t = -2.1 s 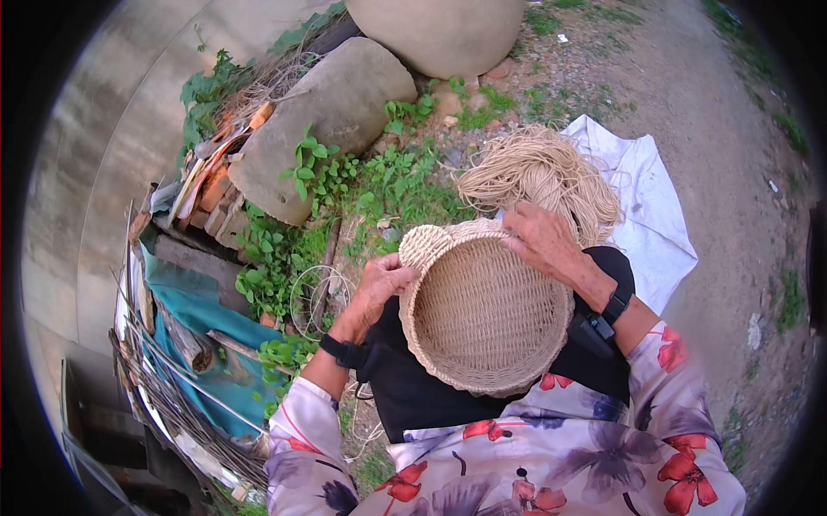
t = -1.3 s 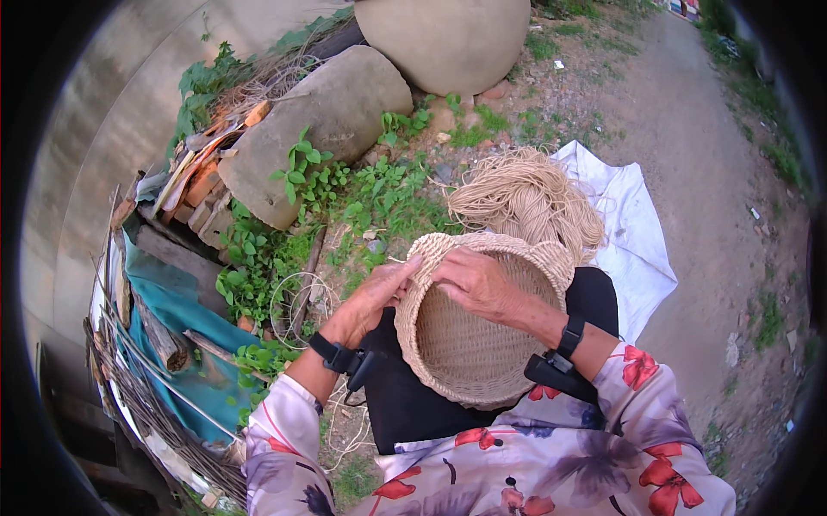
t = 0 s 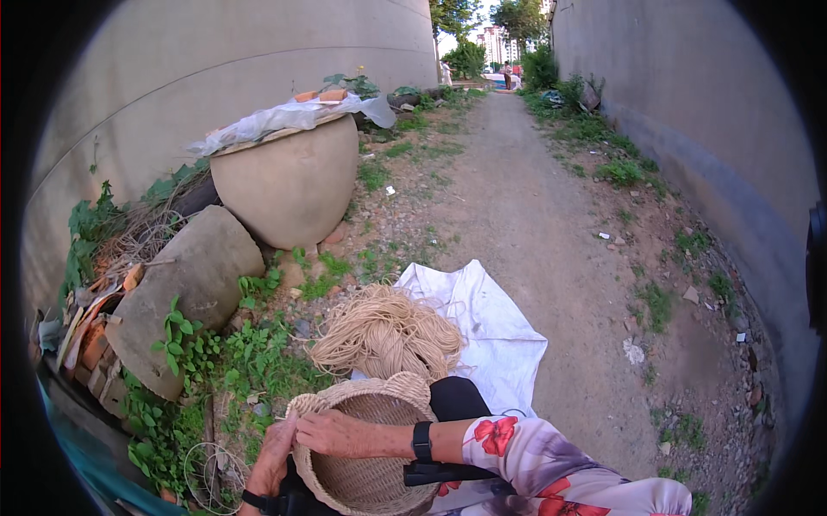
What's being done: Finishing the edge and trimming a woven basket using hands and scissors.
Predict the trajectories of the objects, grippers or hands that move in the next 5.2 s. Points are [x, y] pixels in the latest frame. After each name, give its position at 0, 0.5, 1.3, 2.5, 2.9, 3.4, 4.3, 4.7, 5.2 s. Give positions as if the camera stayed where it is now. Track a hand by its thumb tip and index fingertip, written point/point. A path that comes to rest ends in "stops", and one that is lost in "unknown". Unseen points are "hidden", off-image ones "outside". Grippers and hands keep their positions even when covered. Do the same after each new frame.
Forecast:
round woven basket with ears: [367, 445] [368, 446] [364, 451] [365, 452] [366, 458] [364, 450] [363, 449] [327, 427] [358, 443]
left hand: [292, 413]/[300, 433] [301, 438]/[300, 442] [286, 432]/[281, 433] [374, 421]/[367, 419] [339, 415]/[331, 408] [297, 407]/[282, 388] [310, 428]/[306, 401] [286, 468]/[265, 453] [320, 497]/[313, 486]
right hand: [313, 444]/[312, 439] [319, 446]/[312, 435] [362, 410]/[367, 410] [373, 405]/[379, 411] [345, 405]/[340, 409] [341, 410]/[339, 411] [327, 419]/[330, 415] [314, 439]/[318, 436] [340, 488]/[343, 489]

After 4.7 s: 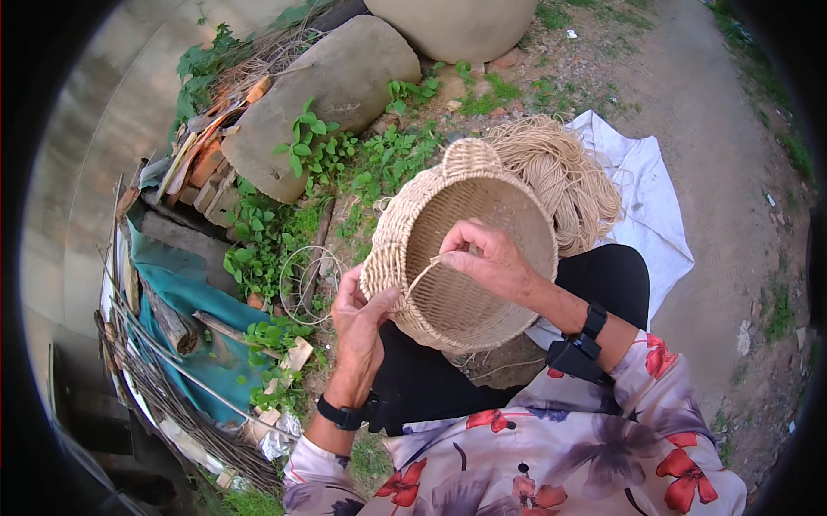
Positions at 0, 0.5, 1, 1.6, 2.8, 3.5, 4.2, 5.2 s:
round woven basket with ears: [465, 252] [491, 282] [496, 275] stops
left hand: [395, 290]/[376, 267] [420, 334]/[416, 318] [423, 336]/[425, 324] [432, 345]/[429, 333] [425, 342]/[418, 325] [443, 350]/[439, 362] [382, 328]/[387, 328] [419, 342]/[427, 330]
right hand: [445, 262]/[450, 259] [447, 329]/[450, 331] [446, 325]/[451, 328] [447, 330]/[453, 331] [462, 320]/[457, 313] [454, 352]/[454, 342] [465, 326]/[470, 325] [453, 327]/[458, 326]

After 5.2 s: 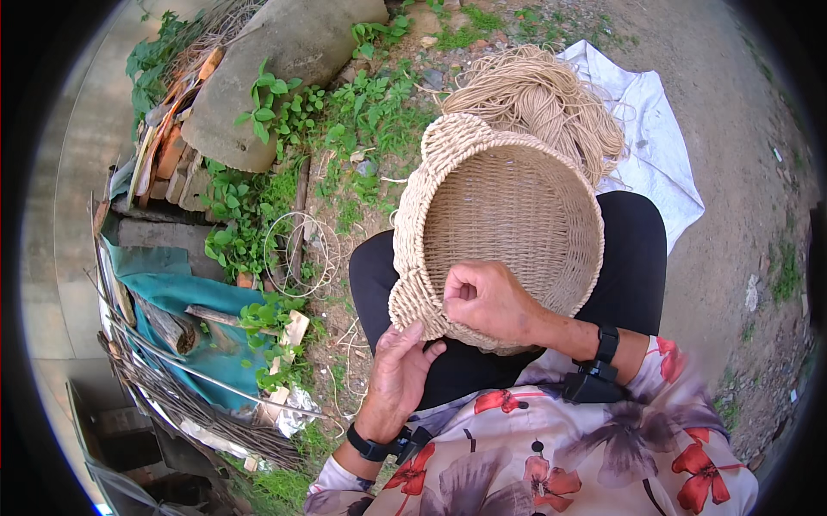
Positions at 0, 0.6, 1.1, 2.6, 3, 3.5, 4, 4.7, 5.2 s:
left hand: [413, 326]/[421, 309] [418, 327]/[421, 312] [380, 313]/[414, 300] [424, 304]/[416, 280] [405, 300]/[403, 297] [396, 268]/[390, 266] [419, 303]/[388, 263] [418, 304]/[396, 265] [426, 301]/[414, 262]
right hand: [450, 304]/[457, 302] [442, 305]/[452, 303] [449, 303]/[456, 299] [443, 301]/[453, 298] [446, 307]/[456, 302] [442, 318]/[451, 307] [437, 297]/[448, 298] [435, 291]/[444, 286] [448, 276]/[451, 275]

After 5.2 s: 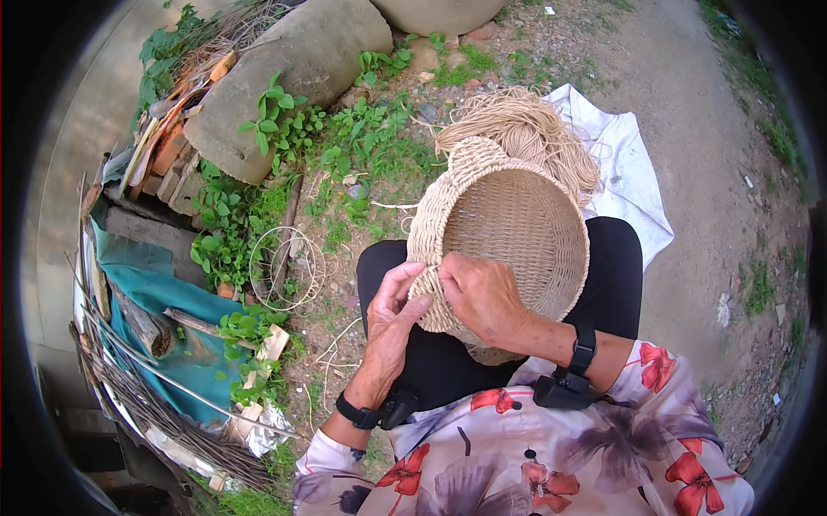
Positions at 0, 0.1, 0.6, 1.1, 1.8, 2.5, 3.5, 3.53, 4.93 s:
left hand: [429, 299]/[419, 264] [430, 300]/[420, 267] [424, 296]/[407, 266] [426, 303]/[418, 266] [408, 274]/[411, 256] [416, 291]/[423, 286] [410, 291]/[424, 286] [408, 289]/[423, 285] [415, 292]/[407, 266]
right hand: [449, 279]/[452, 277] [448, 280]/[452, 278] [466, 271]/[471, 270] [446, 284]/[451, 283] [443, 283]/[450, 277] [443, 289]/[448, 282] [441, 292]/[446, 284] [442, 291]/[446, 284] [429, 263]/[441, 265]

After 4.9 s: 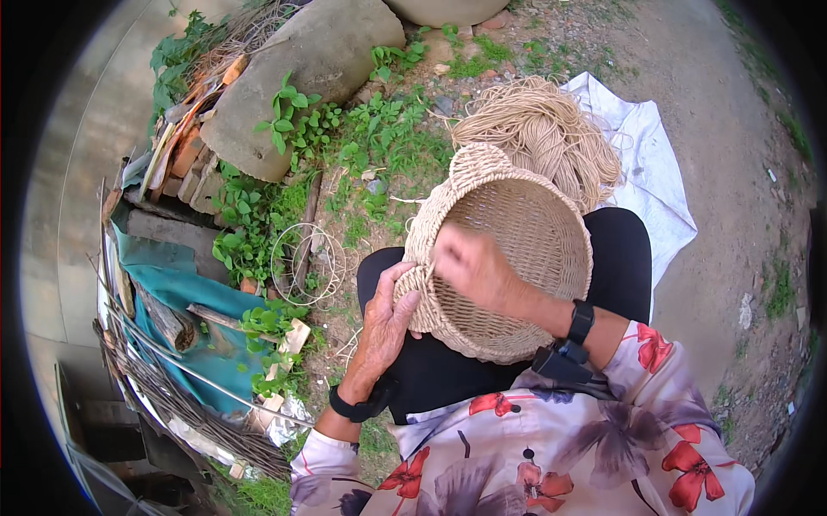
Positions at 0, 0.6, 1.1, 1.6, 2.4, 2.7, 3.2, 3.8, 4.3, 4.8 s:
round woven basket with ears: [498, 261] [502, 254] [502, 255] [492, 272] [443, 288] [463, 283] [488, 267] [510, 267] [498, 270] [487, 275]
black metal scissors: hidden hidden hidden hidden [621, 287] [617, 290] [620, 301] [644, 175] [585, 162] [499, 183]
left hand: [417, 292]/[412, 265] [421, 288]/[416, 267] [424, 259]/[415, 269] [414, 222]/[404, 229] [345, 243]/[333, 257] [369, 228]/[363, 238] [388, 229]/[378, 236] [443, 213]/[433, 206] [450, 180]/[444, 178] [439, 168]/[434, 163]
right hand: [432, 263]/[444, 265] [434, 234]/[446, 238] [423, 216]/[431, 195] [515, 188]/[528, 170] [622, 302]/[624, 301] [629, 300]/[631, 295] [622, 307]/[626, 302] [645, 199]/[642, 185] [582, 199]/[588, 173] [509, 219]/[503, 182]

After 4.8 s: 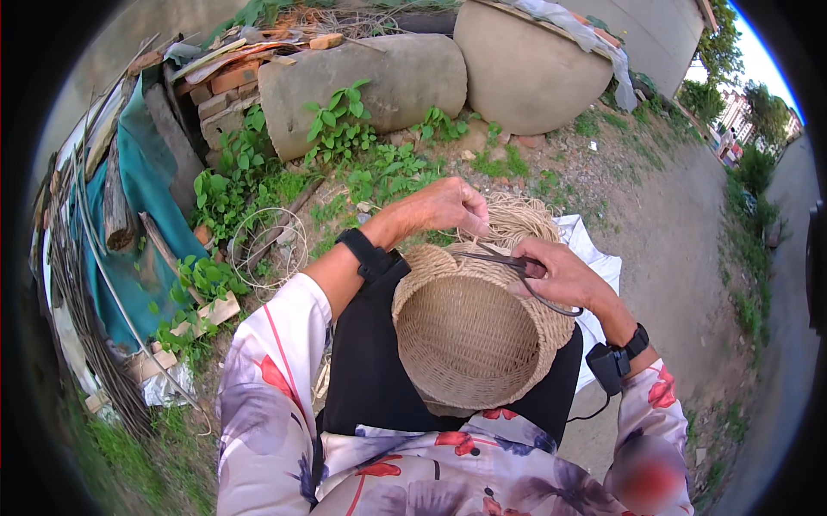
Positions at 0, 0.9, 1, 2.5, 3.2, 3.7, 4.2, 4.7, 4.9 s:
black metal scissors: [512, 264] [546, 249] [541, 248] [500, 221] [527, 277] [503, 275] [503, 252] [524, 248] [525, 248]
left hand: [484, 232]/[478, 227] [447, 246]/[446, 229] [448, 261]/[449, 242] [441, 283]/[447, 264] [428, 272]/[438, 259] [427, 273]/[428, 264] [411, 271]/[407, 264] [424, 267]/[417, 267] [438, 267]/[423, 270]
right hand: [514, 291]/[519, 264] [535, 272]/[542, 251] [535, 269]/[541, 248] [503, 252]/[508, 228] [529, 303]/[537, 283] [519, 299]/[526, 277] [512, 276]/[526, 257] [520, 273]/[536, 256] [521, 274]/[537, 257]

